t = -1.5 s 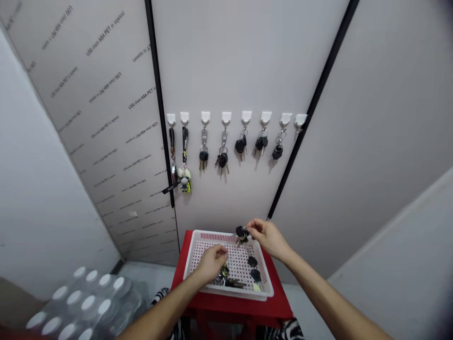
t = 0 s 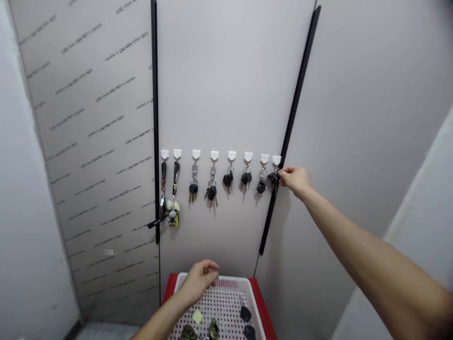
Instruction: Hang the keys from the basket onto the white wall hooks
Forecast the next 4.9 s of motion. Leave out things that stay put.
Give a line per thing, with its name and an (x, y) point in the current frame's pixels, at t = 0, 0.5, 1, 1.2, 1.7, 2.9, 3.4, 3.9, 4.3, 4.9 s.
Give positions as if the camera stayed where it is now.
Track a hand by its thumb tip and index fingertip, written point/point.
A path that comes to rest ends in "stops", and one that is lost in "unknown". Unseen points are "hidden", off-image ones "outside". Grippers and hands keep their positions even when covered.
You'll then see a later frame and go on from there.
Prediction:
black-headed keys on a ring: (228, 179) (228, 179) (228, 179) (228, 179) (228, 179) (236, 175) (242, 169) (242, 159) (242, 158) (232, 154)
black-headed keys on a ring: (246, 178) (246, 178) (246, 178) (246, 178) (246, 178) (247, 178) (255, 172) (253, 164) (251, 166) (236, 166)
black keys with metal clasp: (261, 185) (261, 185) (261, 185) (261, 185) (261, 185) (260, 185) (270, 179) (267, 161) (265, 169) (275, 153)
bunch of black keys: (274, 178) (274, 178) (274, 178) (274, 178) (274, 178) (276, 176) (279, 174) (277, 151) (277, 160) (286, 147)
left hand: (218, 275)/(219, 270) (208, 309)/(207, 305) (209, 310)/(207, 299) (219, 266)/(209, 237) (242, 226)/(219, 185) (252, 182)/(237, 174) (254, 166)/(256, 169) (252, 156)/(255, 159) (249, 157)/(253, 159) (238, 149)/(239, 152)
right hand: (279, 174)/(279, 175) (236, 264)/(235, 271) (222, 302)/(221, 304) (227, 263)/(228, 240) (242, 215)/(256, 181) (272, 172)/(271, 178) (280, 165)/(272, 172) (269, 149)/(271, 156) (269, 157)/(269, 163) (275, 149)/(276, 152)

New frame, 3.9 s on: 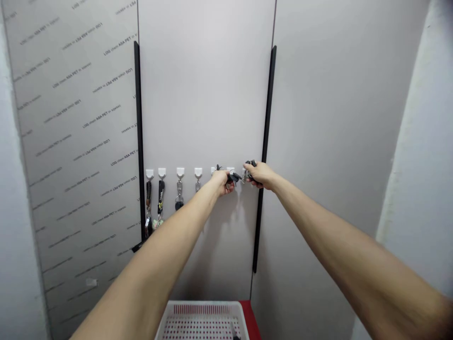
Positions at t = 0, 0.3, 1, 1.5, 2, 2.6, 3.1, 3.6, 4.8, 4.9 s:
large key bunch with metal clip: (197, 189) (197, 189) (197, 189) (197, 189) (197, 189) (197, 189) (197, 189) (186, 201) (172, 276) (174, 283)
black-headed keys on a ring: (223, 174) (223, 173) (214, 170) (200, 170) (205, 257) (196, 328) hidden hidden hidden hidden
black-headed keys on a ring: (234, 178) (232, 180) (218, 182) (207, 183) (204, 287) outside hidden hidden hidden hidden
black keys with metal clasp: (248, 175) (247, 182) (255, 167) (256, 167) (252, 162) (214, 260) hidden hidden hidden hidden
bunch of black keys: (253, 166) (254, 175) (260, 161) (263, 163) (257, 157) (219, 253) hidden hidden hidden hidden
left hand: (231, 171)/(233, 174) (228, 172)/(231, 175) (216, 166)/(217, 169) (204, 168)/(203, 170) (208, 262)/(205, 263) outside/(202, 336) (179, 294)/(185, 276) (185, 204)/(184, 201) (182, 197)/(177, 193) (182, 197)/(179, 195)
right hand: (246, 165)/(248, 171) (246, 172)/(247, 177) (251, 164)/(253, 167) (252, 166)/(255, 168) (247, 160)/(250, 163) (213, 262)/(213, 262) (205, 327)/(202, 325) (188, 200)/(191, 199) (184, 253)/(184, 257) (185, 259)/(184, 263)

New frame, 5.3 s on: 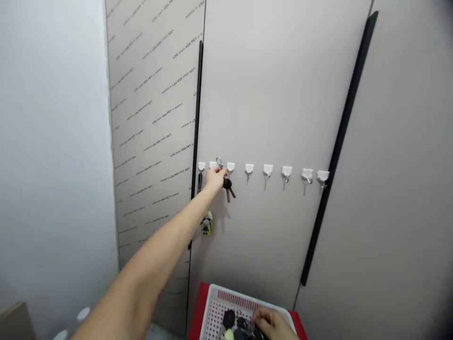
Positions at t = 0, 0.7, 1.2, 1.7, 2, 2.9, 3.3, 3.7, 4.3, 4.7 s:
car key with brown and black strap: (200, 184) (200, 184) (193, 204) (205, 232) (239, 286) outside hidden hidden hidden hidden
keychain with green charm and black strap: (207, 221) (207, 221) (205, 216) (214, 240) (247, 305) (273, 317) (259, 318) stops
left hand: (225, 173)/(227, 176) (217, 274)/(219, 260) (201, 186)/(202, 188) (215, 208)/(218, 209) (240, 267)/(241, 266) outside/(252, 334) (245, 254)/(250, 287) (243, 241)/(248, 277) (237, 304)/(238, 303) (244, 311)/(250, 301)
right hand: (254, 320)/(253, 328) (246, 280)/(244, 289) (204, 188)/(205, 186) (218, 211)/(214, 207) (243, 269)/(236, 262) outside/(263, 332) (289, 267)/(288, 303) (278, 252)/(278, 289) (263, 304)/(267, 322) (267, 321)/(262, 316)

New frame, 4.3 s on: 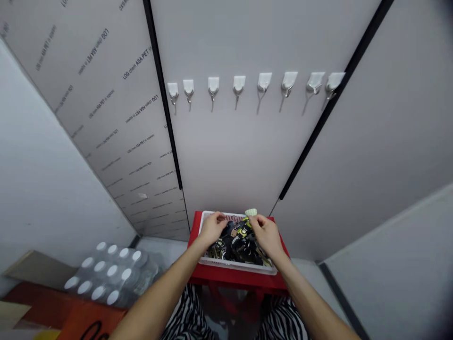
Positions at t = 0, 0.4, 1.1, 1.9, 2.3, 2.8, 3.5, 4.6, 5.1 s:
keychain with green charm and black strap: (244, 225) (245, 224) (245, 226) (247, 223) (249, 226) (256, 219) (177, 157) stops
left hand: (227, 221)/(228, 220) (233, 224)/(238, 217) (227, 219)/(230, 221) (246, 218)/(249, 215) (246, 210)/(252, 211) (250, 175)/(247, 176) (171, 105)/(168, 102) (171, 110)/(170, 109) (172, 110)/(170, 108)
right hand: (250, 217)/(252, 228) (252, 227)/(248, 224) (249, 240)/(241, 230) (246, 226)/(245, 226) (254, 233)/(252, 225) (256, 203)/(250, 204) (174, 139)/(177, 144) (173, 140)/(175, 145) (181, 147)/(180, 150)

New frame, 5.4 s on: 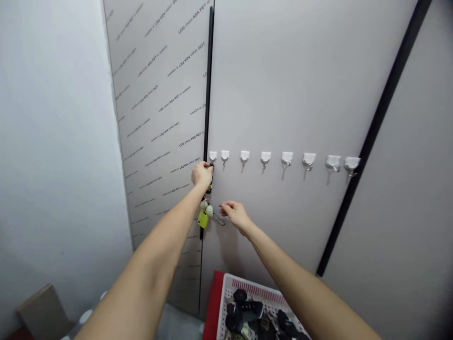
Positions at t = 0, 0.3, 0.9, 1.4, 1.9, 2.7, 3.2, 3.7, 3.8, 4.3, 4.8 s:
car key with brown and black strap: hidden hidden (268, 326) (267, 322) (260, 321) (254, 289) (232, 204) (226, 198) (227, 198) (222, 193) (222, 193)
left hand: (212, 168)/(211, 169) (212, 186)/(209, 179) (262, 318)/(262, 303) (259, 319)/(265, 312) (251, 316)/(262, 313) (258, 274)/(260, 278) (234, 180)/(233, 186) (227, 173)/(226, 180) (226, 174)/(226, 181) (224, 198)/(221, 190) (271, 334)/(272, 320)
right hand: (221, 207)/(219, 209) (250, 242)/(247, 244) (279, 322)/(273, 309) (274, 303)/(267, 300) outside/(261, 322) (257, 286)/(256, 279) (232, 195)/(229, 202) (225, 186)/(222, 192) (226, 188)/(222, 193) (244, 221)/(238, 218) (290, 328)/(283, 323)

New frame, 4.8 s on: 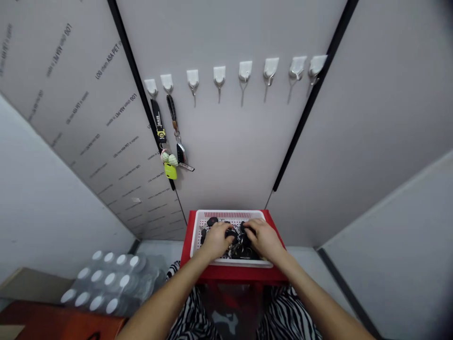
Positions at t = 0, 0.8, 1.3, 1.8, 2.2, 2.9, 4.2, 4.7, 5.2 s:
large key bunch with metal clip: hidden (235, 240) (235, 232) (241, 224) (247, 223) (219, 189) (198, 129) stops
left hand: (233, 238)/(235, 230) (230, 237)/(235, 226) (242, 234)/(237, 223) (257, 227)/(248, 217) (263, 227)/(258, 213) (218, 190)/(220, 187) (212, 207)/(215, 200) (206, 238)/(216, 232) (215, 230)/(220, 229)
right hand: (246, 231)/(242, 229) (238, 241)/(236, 242) (241, 239)/(237, 237) (246, 234)/(244, 221) (252, 231)/(246, 221) (215, 173)/(211, 176) (231, 199)/(226, 198) (237, 230)/(233, 231) (233, 233)/(228, 232)

